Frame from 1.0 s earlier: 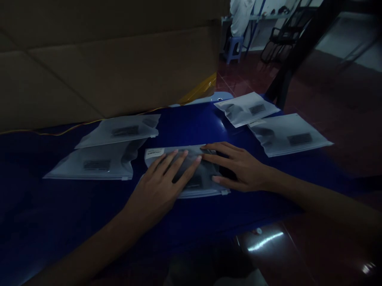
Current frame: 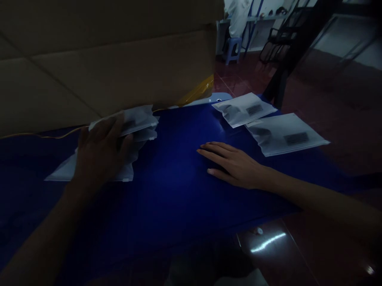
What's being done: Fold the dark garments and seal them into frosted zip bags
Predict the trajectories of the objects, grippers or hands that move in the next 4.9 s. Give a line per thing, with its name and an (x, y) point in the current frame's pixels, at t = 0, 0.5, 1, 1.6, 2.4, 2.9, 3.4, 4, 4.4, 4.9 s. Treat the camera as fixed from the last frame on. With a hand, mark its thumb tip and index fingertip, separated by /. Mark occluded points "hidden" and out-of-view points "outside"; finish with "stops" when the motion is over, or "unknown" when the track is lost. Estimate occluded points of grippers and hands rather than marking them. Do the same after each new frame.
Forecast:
frosted zip bag: (245, 110) (245, 110) (245, 110) (245, 110) (245, 110) (238, 113) (201, 143) (197, 143) (187, 156) (181, 153)
left hand: (132, 139)/(126, 111) (195, 190)/(197, 155) (193, 189)/(198, 157) unknown

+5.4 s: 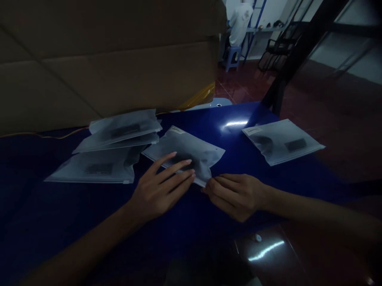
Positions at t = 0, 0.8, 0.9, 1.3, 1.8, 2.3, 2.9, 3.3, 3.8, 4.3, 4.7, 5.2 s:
frosted zip bag: (186, 155) (199, 142) (198, 143) (197, 142) (203, 144) (204, 145) (207, 157) (190, 142) (188, 131) stops
black garment: hidden hidden hidden hidden (200, 157) (201, 158) (200, 198) (197, 176) (200, 170) (202, 172) (202, 177) (207, 172)
left hand: (188, 179)/(197, 179) (169, 163)/(174, 161) (174, 166)/(176, 160) (181, 172)/(190, 161) (186, 179)/(199, 158) (188, 181)/(205, 161) (192, 198)/(199, 163) (179, 166)/(183, 149) (176, 167)/(179, 149) (190, 181)/(185, 147) (187, 184)/(188, 148) (178, 193)/(195, 196)
right hand: (207, 192)/(210, 192) (242, 151)/(236, 157) (241, 151)/(236, 157) (222, 161)/(213, 155) (208, 174)/(196, 160) (203, 180)/(197, 162) (211, 221)/(207, 220) (208, 195)/(204, 198) (219, 179)/(201, 164) (217, 153)/(214, 154) (219, 150)/(217, 135) (224, 149)/(230, 139)

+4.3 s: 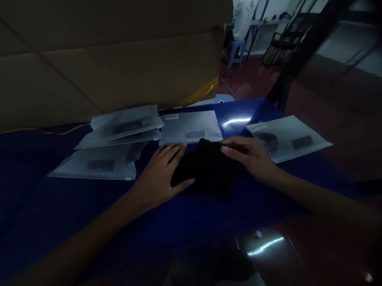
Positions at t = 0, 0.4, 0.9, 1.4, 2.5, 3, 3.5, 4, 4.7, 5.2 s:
black garment: (204, 168) (204, 174) (209, 168) (199, 159) (203, 176) (204, 182) stops
left hand: (192, 178)/(188, 144) (189, 181)/(190, 145) (180, 190)/(197, 193) (163, 163)/(167, 146) (149, 230)/(154, 216) (180, 190)/(193, 171) (185, 214)/(204, 183) (191, 211)/(201, 169) (190, 212)/(199, 168) unknown
right hand: (220, 149)/(217, 150) (223, 147)/(220, 132) (227, 145)/(233, 135) (241, 150)/(226, 125) (301, 212)/(292, 199) (225, 179)/(215, 162) (232, 184)/(211, 185) (221, 166)/(210, 149) (222, 202)/(198, 179) (218, 187)/(202, 157)

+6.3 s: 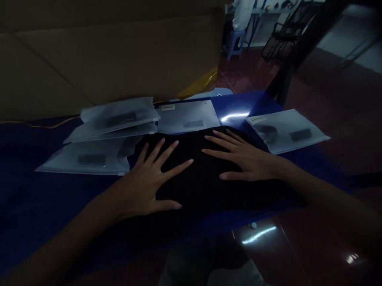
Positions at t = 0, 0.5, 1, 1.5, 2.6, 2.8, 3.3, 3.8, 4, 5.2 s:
black garment: (200, 176) (201, 173) (200, 161) (196, 150) (202, 154) (202, 154) (205, 156) (214, 160) (199, 165) (199, 161)
left hand: (182, 206)/(194, 161) (162, 234)/(159, 222) (151, 183)/(145, 185) (153, 143)/(157, 133) (154, 160)/(178, 153) (162, 160)/(179, 154) (174, 178)/(186, 156) (183, 181)/(195, 155) (180, 174)/(181, 134) (182, 186)/(197, 158)
right hand: (220, 179)/(203, 150) (271, 222)/(255, 191) (242, 155)/(236, 150) (241, 126)/(236, 123) (239, 137)/(231, 115) (240, 137)/(232, 120) (240, 139)/(230, 125) (225, 140)/(215, 125) (191, 143)/(184, 129) (206, 160)/(197, 137)

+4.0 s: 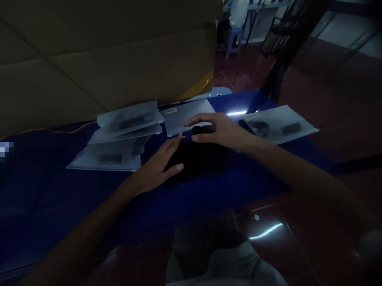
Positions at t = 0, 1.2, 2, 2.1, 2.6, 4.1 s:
frosted zip bag: (188, 116) (188, 116) (188, 116) (188, 116) (188, 116) (190, 127)
black garment: (199, 157) (199, 156) (200, 153) (200, 150) (188, 153) (194, 167)
left hand: (183, 166)/(182, 133) (185, 177)/(197, 153) (187, 186)/(198, 157) (187, 181)/(198, 157) (187, 172)/(190, 145) (177, 154)/(181, 143)
right hand: (191, 140)/(185, 128) (205, 154)/(197, 135) (212, 134)/(216, 121) (210, 137)/(214, 118) (202, 164)/(190, 139) (208, 168)/(195, 162)

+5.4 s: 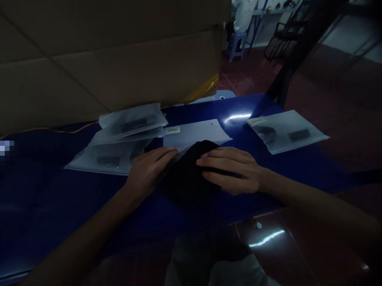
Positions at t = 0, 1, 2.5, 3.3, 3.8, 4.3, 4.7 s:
frosted zip bag: (195, 137) (194, 139) (197, 143) (205, 147) (206, 147) (193, 142) (192, 140)
black garment: (190, 175) (192, 168) (196, 153) hidden hidden hidden hidden
left hand: (174, 159)/(180, 153) (180, 157)/(183, 153) (178, 158)/(182, 157) (188, 173)/(200, 163) (186, 170)/(199, 164) (179, 163)/(191, 158) (178, 162)/(184, 155)
right hand: (212, 175)/(201, 180) (212, 158)/(193, 150) (210, 155)/(203, 153) (196, 185)/(192, 180) (200, 175)/(203, 177) (227, 139)/(223, 143) (226, 142)/(223, 142)

